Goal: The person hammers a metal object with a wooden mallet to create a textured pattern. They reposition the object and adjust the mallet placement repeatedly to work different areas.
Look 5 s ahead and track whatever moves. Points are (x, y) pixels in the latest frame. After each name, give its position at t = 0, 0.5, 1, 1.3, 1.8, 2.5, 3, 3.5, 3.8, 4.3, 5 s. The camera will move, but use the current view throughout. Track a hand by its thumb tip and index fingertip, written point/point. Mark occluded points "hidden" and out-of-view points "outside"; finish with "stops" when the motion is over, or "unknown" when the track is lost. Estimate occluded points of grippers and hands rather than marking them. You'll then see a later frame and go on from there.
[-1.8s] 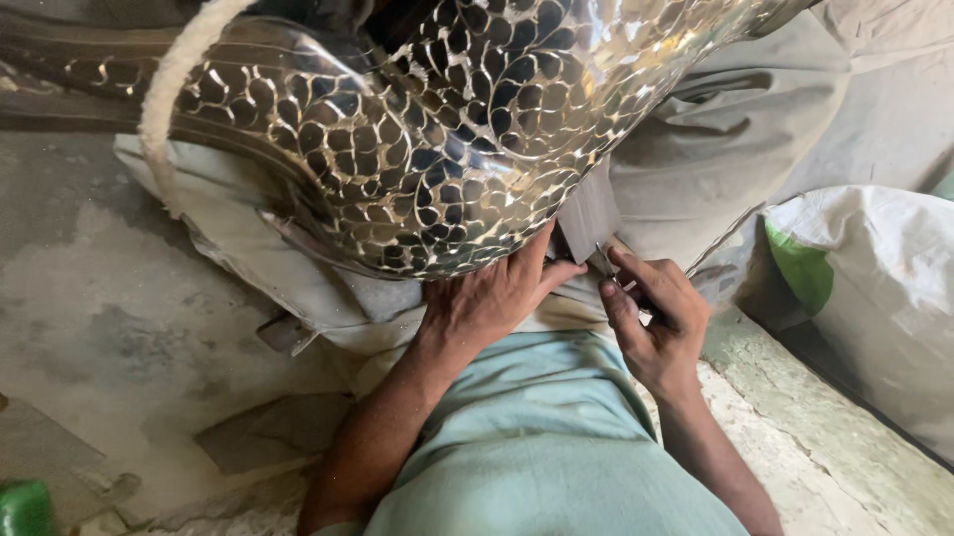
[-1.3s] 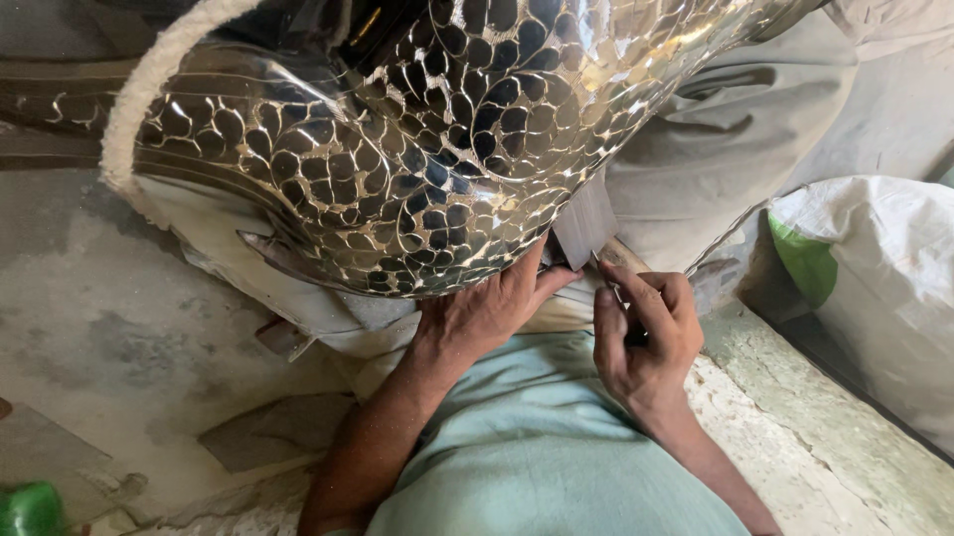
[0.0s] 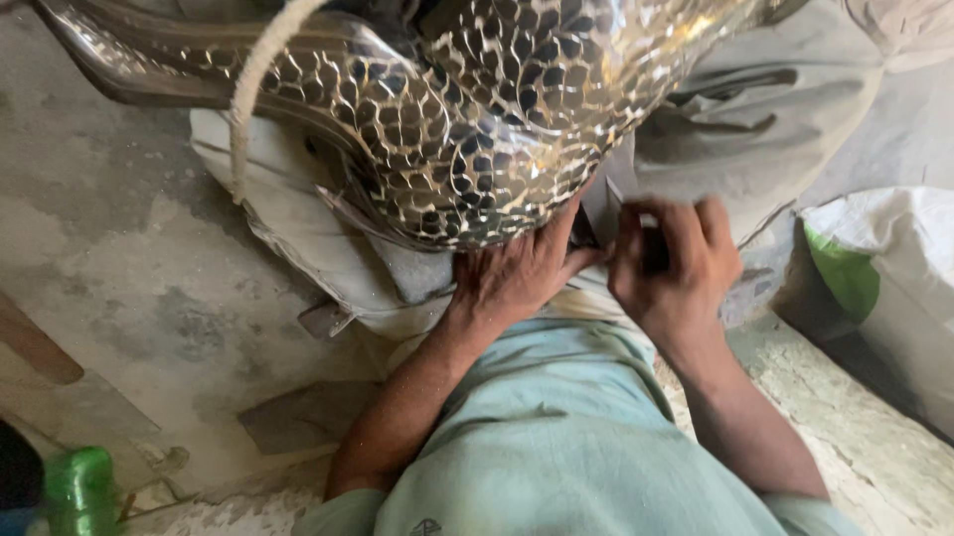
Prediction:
patterned metal deer statue: (559, 97) (559, 97) (559, 97) (559, 97) (559, 97) (559, 97) (559, 97) (537, 112) (557, 203) (558, 179) (572, 188)
wooden bar mallet: (658, 249) (658, 249) (658, 249) (658, 249) (658, 249) (658, 249) (658, 249) (658, 249) (658, 249) (658, 249) (703, 244)
small wooden-handled chisel: (626, 204) (620, 192) (622, 193) (661, 223) (729, 275) (702, 252) (601, 334) (488, 342) (428, 346) (338, 352) (220, 358)
small grey sharpening block: (608, 194) (615, 169) (615, 148) (469, 185) (249, 239) (287, 261) stops
off-white rope: (261, 63) (261, 63) (261, 63) (261, 63) (261, 63) (261, 63) (261, 63) (345, 12) (436, 98) (458, 175) (463, 126)
left hand: (613, 251)/(598, 144) (616, 256)/(603, 140) (626, 260)/(613, 140) (627, 290)/(612, 215) (226, 275)/(119, 293) (277, 286)/(208, 277) (459, 366)/(450, 333) (105, 113)/(159, 101) (274, 207)/(263, 200) (305, 353)/(298, 325) (189, 338)/(174, 342)
right hand: (632, 219)/(631, 207) (630, 212)/(633, 205) (630, 199)/(637, 184) (719, 223)/(745, 185) (831, 219)/(840, 199) (790, 253)/(800, 244) (628, 365)/(661, 267) outside (792, 55)/outside (681, 206)/(682, 173) (716, 279)/(741, 234)

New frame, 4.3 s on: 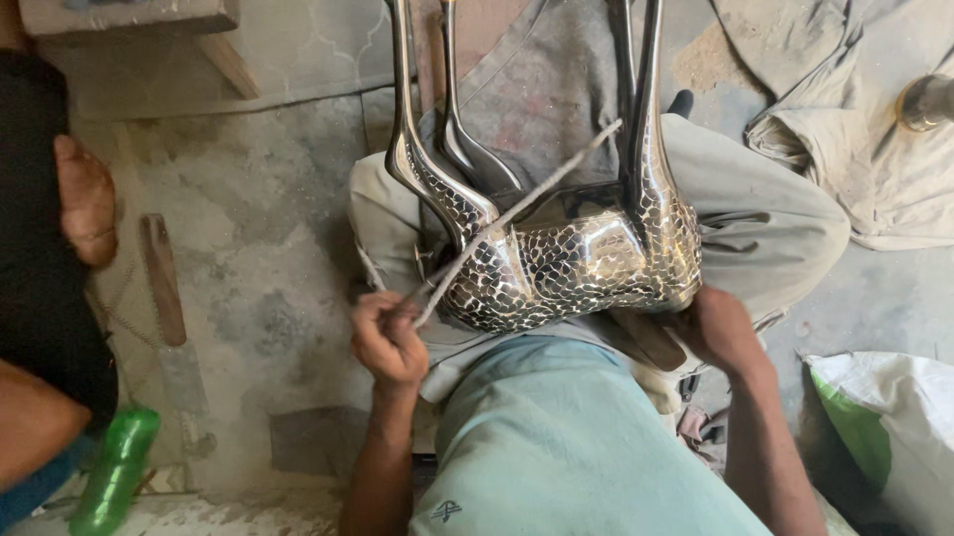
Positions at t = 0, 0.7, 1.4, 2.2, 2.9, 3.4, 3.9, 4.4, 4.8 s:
wooden bar mallet: (650, 339) (682, 339) (615, 244) (458, 24) (428, 52) (416, 5) (424, 56) (438, 70) (431, 86)
small wooden-handled chisel: (405, 305) (330, 307) (362, 223) (385, 155) (403, 176) (393, 152) (404, 166) stops
off-white rope: (499, 223) (510, 198) stops
left hand: (390, 295)/(388, 285) (321, 286)/(310, 289) (398, 221)/(355, 204) (417, 154)/(389, 139) (429, 156)/(416, 150) (422, 158)/(408, 144) (427, 162)/(418, 148) (424, 168)/(419, 157) (437, 175)/(428, 169)
right hand: (651, 291)/(656, 271) (683, 359)/(707, 332) (812, 313)/(817, 274) (558, 18)/outside outside outside outside (491, 2)/outside (483, 7)/(437, 5)

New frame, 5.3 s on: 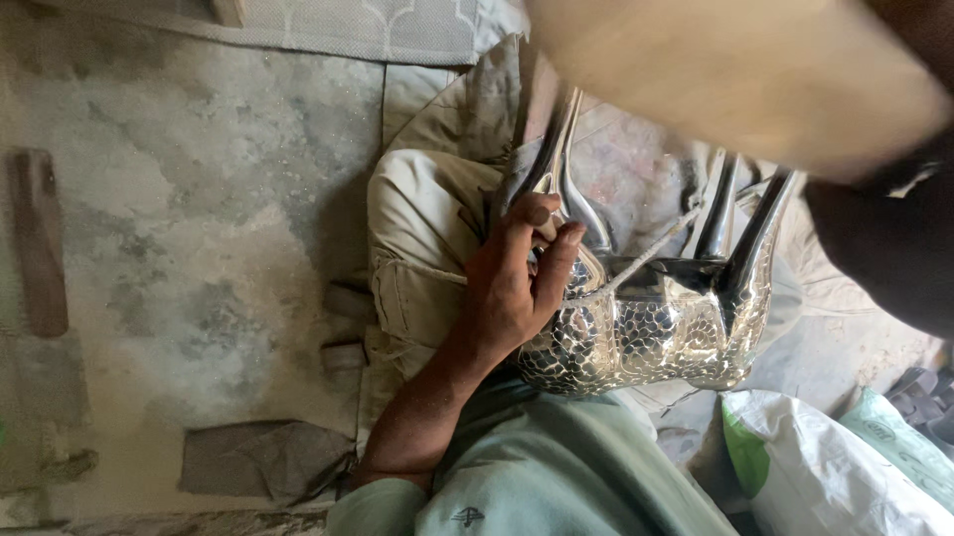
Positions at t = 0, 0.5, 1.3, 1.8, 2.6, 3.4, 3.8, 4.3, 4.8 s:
wooden bar mallet: (745, 74) (749, 78) (700, 178) (701, 204) (743, 173) (659, 137) (670, 128) (729, 111) (819, 109)
small wooden-handled chisel: (544, 225) (544, 224) hidden hidden (571, 233) (557, 230) (561, 230) stops
left hand: (575, 238)/(556, 208) (570, 240)/(551, 206) (576, 248)/(559, 221) (574, 249)/(560, 229) (606, 248)/(582, 223) (595, 250)/(574, 232) stops
right hand: (818, 134)/(768, 109) (818, 136)/(776, 113) (812, 161)/(788, 137) (818, 182)/(797, 164) (830, 226)/(879, 174) (777, 172)/(751, 139) (785, 181)/(761, 128) (799, 170)/(768, 130) (822, 162)/(785, 129)

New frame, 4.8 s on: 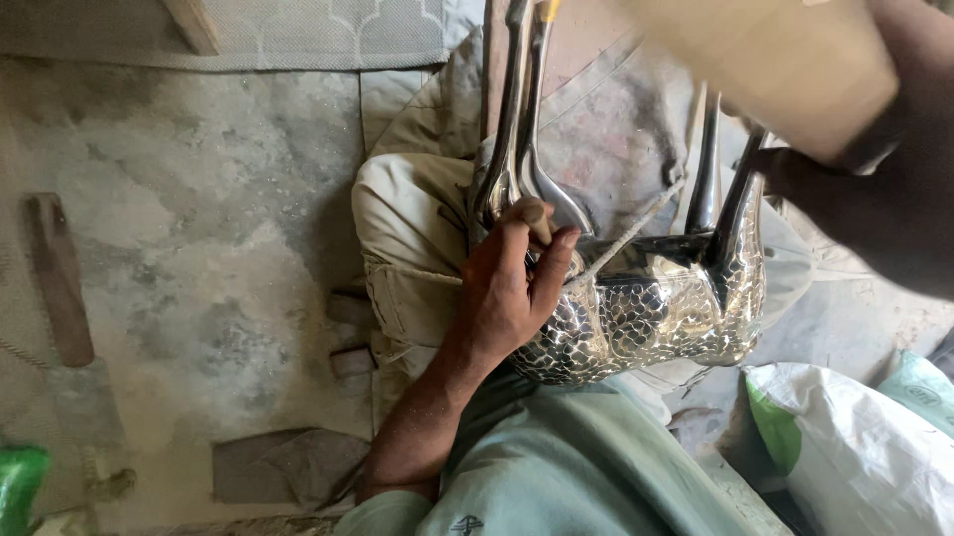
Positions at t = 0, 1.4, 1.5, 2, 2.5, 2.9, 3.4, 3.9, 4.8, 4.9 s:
wooden bar mallet: (775, 67) (682, 170) (681, 178) (686, 181) (667, 169) (666, 182) (653, 171) (566, 147) (631, 176) (659, 193)
left hand: (571, 237)/(549, 213) (568, 249)/(552, 230) (566, 252)/(553, 231) (561, 255)/(547, 226) (554, 263)/(535, 231) (557, 244)/(538, 223) (559, 247)/(545, 230) (557, 240)/(537, 233) (548, 241)/(529, 235) (512, 247)/(498, 239)
right hand: (786, 122)/(742, 92) (822, 172)/(784, 129) (834, 170)/(786, 123) (830, 176)/(784, 122) (813, 185)/(771, 136) (800, 168)/(754, 123) (764, 157)/(724, 108) (705, 153)/(656, 117) (751, 190)/(729, 150) (784, 213)/(775, 173)

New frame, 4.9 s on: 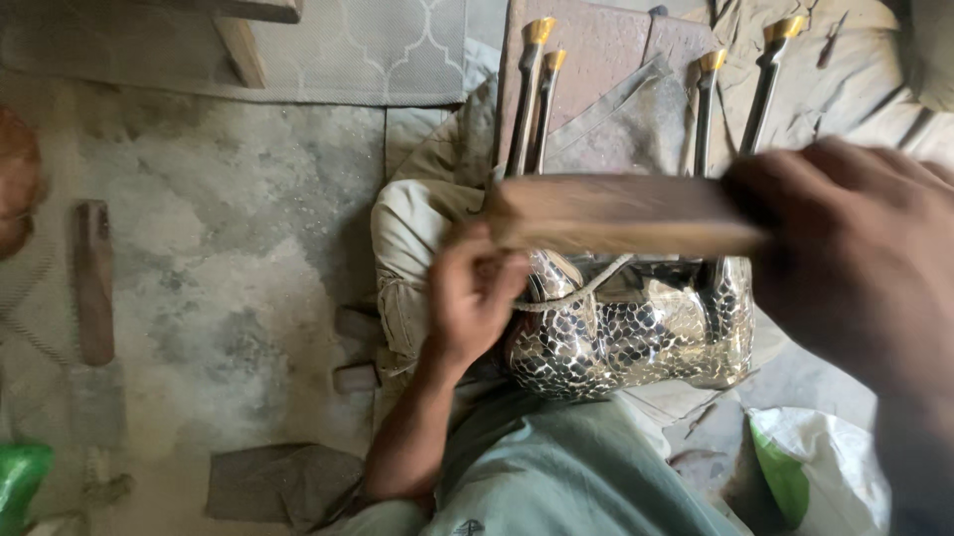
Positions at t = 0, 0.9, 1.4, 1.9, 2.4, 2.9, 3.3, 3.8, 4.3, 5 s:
wooden bar mallet: (648, 213) (887, 211) (545, 32) (542, 49) (595, 104) (610, 78) (582, 136) (526, 86) (569, 156) (545, 150)
small wooden-handled chisel: (523, 237) (481, 192) (467, 187) (468, 180) (477, 182) (487, 205) (482, 206) (480, 201) (482, 202) (488, 217)
left hand: (515, 257)/(502, 250) (521, 194)/(495, 185) (509, 187)/(486, 185) (507, 188)/(485, 179) (511, 190)/(493, 190) (521, 210)/(495, 190) (516, 209)/(498, 218) (514, 208)/(495, 200) (515, 212)/(498, 207) (519, 221)/(499, 227)
right hand: (761, 232)/(749, 195) (813, 307)/(856, 285) (695, 92)/(661, 5) (709, 56)/(634, 20) (727, 70)/(683, 67) (731, 99)/(686, 27) (705, 119)/(604, 63) (682, 113)/(603, 56) (698, 135)/(610, 91) (670, 123)/(620, 77)

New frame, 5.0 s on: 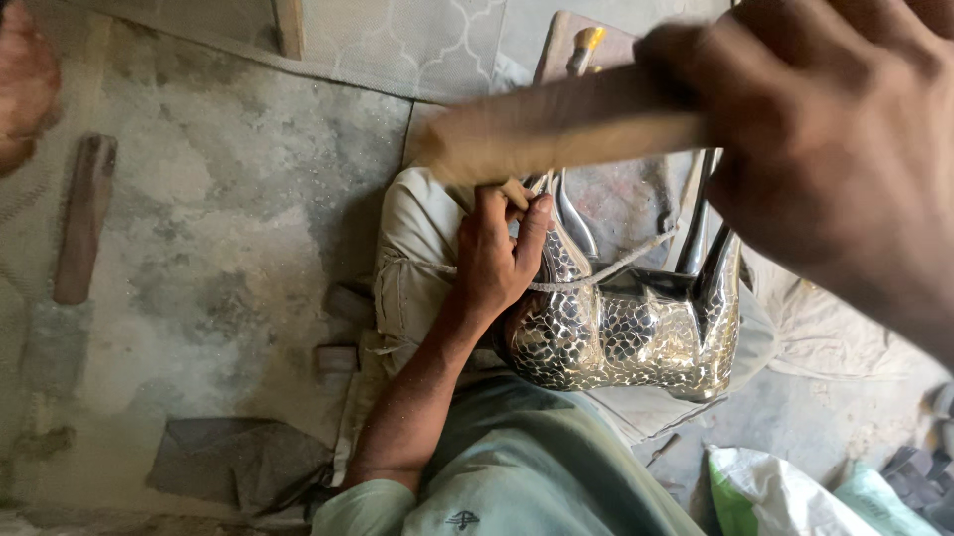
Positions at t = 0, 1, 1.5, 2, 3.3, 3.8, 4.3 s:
wooden bar mallet: (596, 119) (617, 121) (664, 66) (649, 153) (634, 162) (650, 159) (632, 168)
small wooden-handled chisel: (516, 194) (526, 200) (549, 202) (549, 215) hidden (545, 225) hidden
left hand: (545, 201)/(524, 205) (554, 204)/(532, 205) (577, 214)/(554, 196) (575, 218)/(559, 209) (571, 224)/(557, 217) stops
right hand: (708, 109)/(677, 59) (715, 74)/(659, 61) (756, 131)/(740, 50) (752, 151)/(734, 86) (735, 154)/(707, 86) (724, 140)/(702, 97) (727, 164)/(696, 111)

